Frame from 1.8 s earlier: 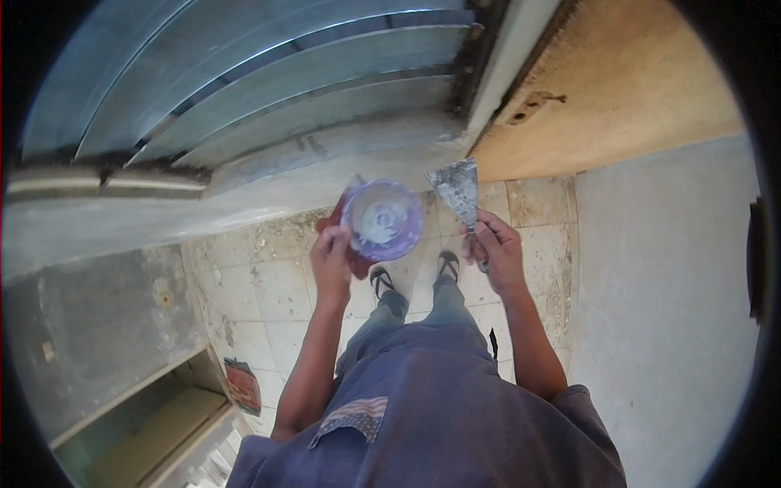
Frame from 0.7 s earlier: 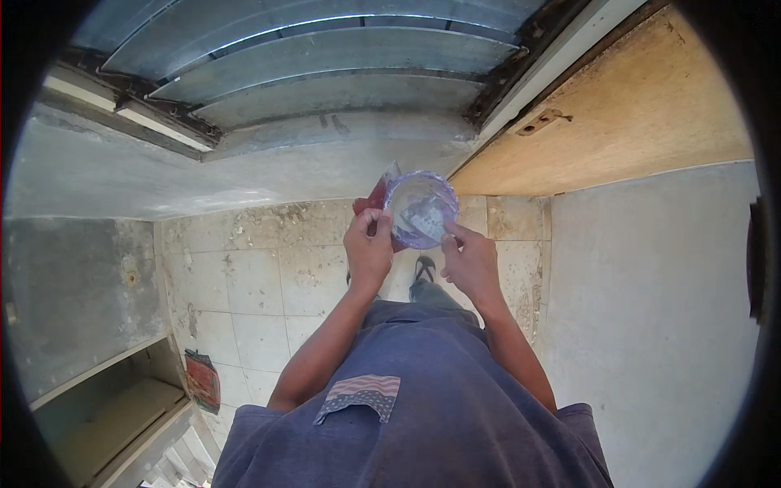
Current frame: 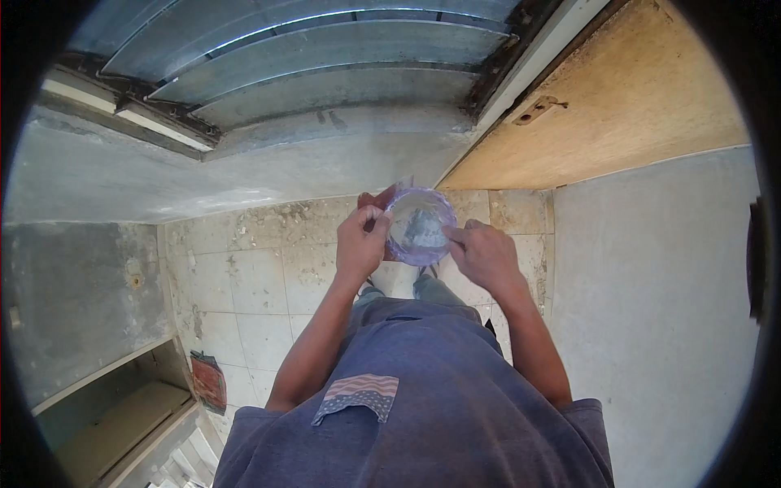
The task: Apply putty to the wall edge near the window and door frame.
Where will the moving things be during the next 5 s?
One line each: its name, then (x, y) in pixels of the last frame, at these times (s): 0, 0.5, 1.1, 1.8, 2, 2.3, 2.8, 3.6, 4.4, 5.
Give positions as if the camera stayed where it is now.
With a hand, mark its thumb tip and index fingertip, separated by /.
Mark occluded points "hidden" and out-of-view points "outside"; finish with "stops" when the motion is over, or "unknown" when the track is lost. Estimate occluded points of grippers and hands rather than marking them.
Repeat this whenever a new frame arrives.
purple putty tub with red scraper: (419, 227) (424, 247) (420, 260) (372, 247) (370, 255) (363, 262) stops
metal putty knife: (437, 233) (441, 243) (434, 257) (491, 179) (489, 161) (480, 151) (472, 154) (475, 157) (471, 161) (468, 168)
left hand: (385, 216)/(383, 222) (399, 224)/(394, 230) (407, 231)/(396, 237) (345, 236)/(346, 244) (341, 245)/(343, 251) (334, 254)/(337, 261) (330, 254)/(332, 263) (334, 254)/(336, 262) stops
right hand: (452, 243)/(449, 231) (461, 245)/(452, 239) (452, 258)/(439, 253) (492, 205)/(494, 186) (488, 185)/(489, 164) (478, 176)/(481, 157) (471, 174)/(472, 156) (473, 173)/(475, 156) (470, 174)/(472, 160) (468, 177)/(469, 165)

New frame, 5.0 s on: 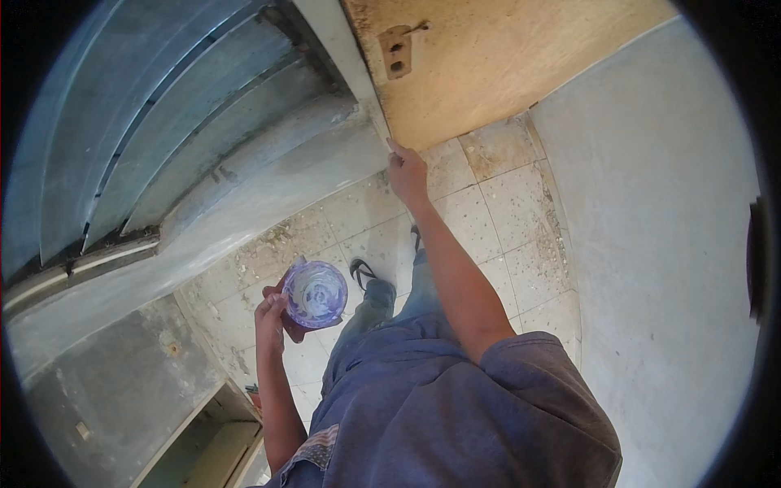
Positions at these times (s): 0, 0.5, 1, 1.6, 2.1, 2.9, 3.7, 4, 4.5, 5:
purple putty tub with red scraper: (314, 295) (319, 294) (325, 293) (331, 289) (334, 288) (333, 289) (333, 285) (330, 288) (325, 292) (322, 292)
metal putty knife: (389, 143) (385, 142) (382, 138) (374, 134) (372, 135) (371, 134) (379, 137) (375, 129) (362, 126) (357, 128)
left hand: (283, 294)/(288, 300) (286, 294)/(293, 300) (294, 297)/(297, 300) (299, 291)/(302, 297) (301, 288)/(304, 296) (300, 288)/(304, 297) (300, 288)/(304, 291) (298, 290)/(303, 294) (294, 295)/(298, 297) (293, 297)/(297, 299)
right hand: (392, 154)/(389, 139) (387, 156)/(383, 139) (389, 152)/(383, 137) (382, 152)/(375, 136) (381, 153)/(374, 137) (383, 154)/(377, 137) (394, 170)/(386, 148) (379, 166)/(377, 140) (368, 156)/(366, 134) (362, 160)/(361, 137)

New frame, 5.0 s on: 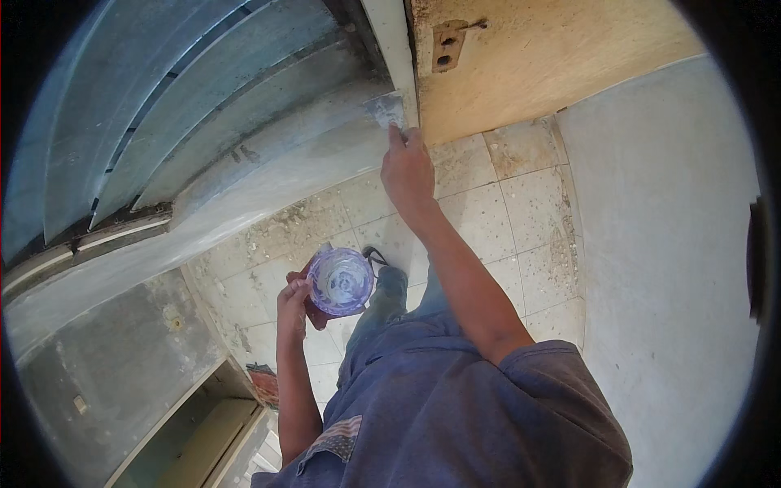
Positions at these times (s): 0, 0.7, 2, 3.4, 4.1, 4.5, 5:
metal putty knife: (390, 117) (391, 127) (414, 128) (412, 126) (414, 133) (410, 130) (421, 138)
right hand: (393, 150)/(394, 127) (394, 163)/(394, 138) (417, 142)/(417, 129) (418, 141)/(415, 128) (418, 148)/(415, 136) (417, 148)/(414, 134) (416, 152)/(420, 137)

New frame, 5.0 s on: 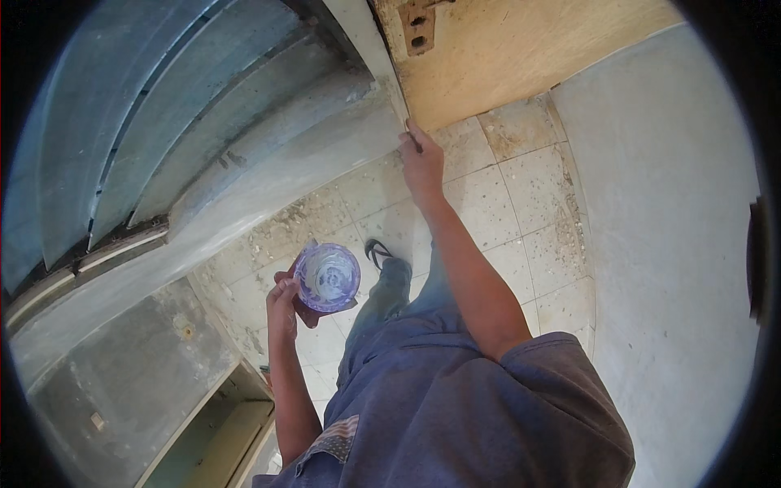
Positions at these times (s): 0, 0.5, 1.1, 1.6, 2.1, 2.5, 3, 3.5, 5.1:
purple putty tub with red scraper: (326, 278) (297, 286) (280, 292) (275, 292) (276, 292) (274, 294) (262, 287) (270, 263) (267, 241)
metal putty knife: (408, 126) (354, 131) (353, 118) (359, 127) (343, 131) (334, 133) (393, 126) (402, 128) (376, 129)
left hand: (294, 281)/(300, 283) (267, 289)/(272, 289) (253, 296)/(257, 295) (250, 297)/(253, 295) (251, 296)/(255, 294) (249, 296)/(253, 295) (239, 292)/(243, 287) (242, 266)/(248, 263) (237, 240)/(243, 243)
right hand: (404, 140)/(407, 125) (342, 132)/(375, 117) (338, 122)/(368, 107) (346, 130)/(374, 114) (330, 138)/(349, 119) (327, 143)/(339, 125) (394, 136)/(394, 131) (410, 133)/(403, 140) (386, 139)/(379, 144)

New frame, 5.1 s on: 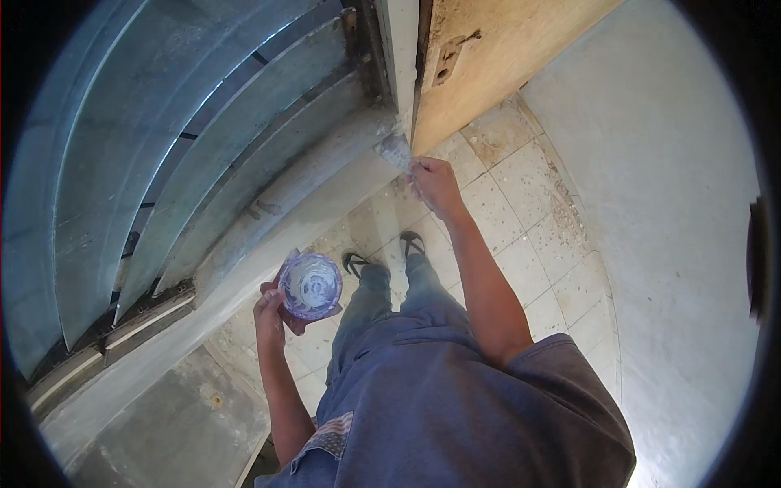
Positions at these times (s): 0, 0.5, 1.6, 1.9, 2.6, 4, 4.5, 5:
purple putty tub with red scraper: (310, 287) (311, 270) (361, 261) (363, 262) (354, 257) (374, 278) (365, 256) (371, 241)
metal putty knife: (400, 159) (376, 192) (366, 232) (369, 232) (396, 237) (407, 265) (405, 235) (415, 220)
left hand: (278, 291)/(284, 293) (278, 283)/(284, 286) (327, 248)/(325, 255) (329, 246)/(327, 252) (329, 234)/(322, 241) (355, 246)/(345, 241) (340, 236)/(330, 239) (338, 233)/(332, 242)
right hand: (413, 166)/(405, 172) (401, 205)/(392, 210) (399, 222)/(384, 218) (404, 220)/(382, 215) (425, 224)/(405, 218) (430, 255)/(415, 251) (431, 239)/(434, 251) (435, 238)/(434, 233)

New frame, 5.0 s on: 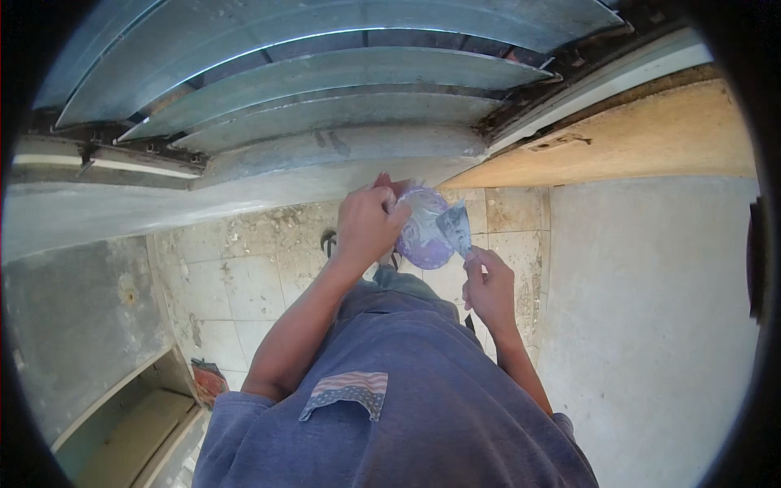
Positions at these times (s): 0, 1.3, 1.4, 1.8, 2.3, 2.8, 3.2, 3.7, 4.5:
purple putty tub with red scraper: (423, 228) (405, 224) (409, 222) (371, 224) (335, 247) (316, 252) (308, 254) (301, 248) (303, 239)
metal putty knife: (459, 234) (470, 234) (480, 229) (492, 195) (469, 184) (457, 171) (452, 168) (446, 167) (448, 194)
left hand: (402, 205)/(388, 210) (377, 200)/(368, 213) (378, 199)/(370, 212) (344, 207)/(342, 219) (307, 229)/(306, 240) (289, 233)/(287, 245) (284, 235)/(284, 245) (279, 230)/(279, 238) (282, 219)/(282, 225)
right hand: (470, 257)/(465, 253) (480, 259)/(472, 248) (484, 256)/(478, 241) (495, 217)/(502, 197) (460, 197)/(476, 186) (443, 183)/(460, 176) (439, 175)/(454, 171) (435, 168)/(441, 163) (448, 192)/(456, 188)

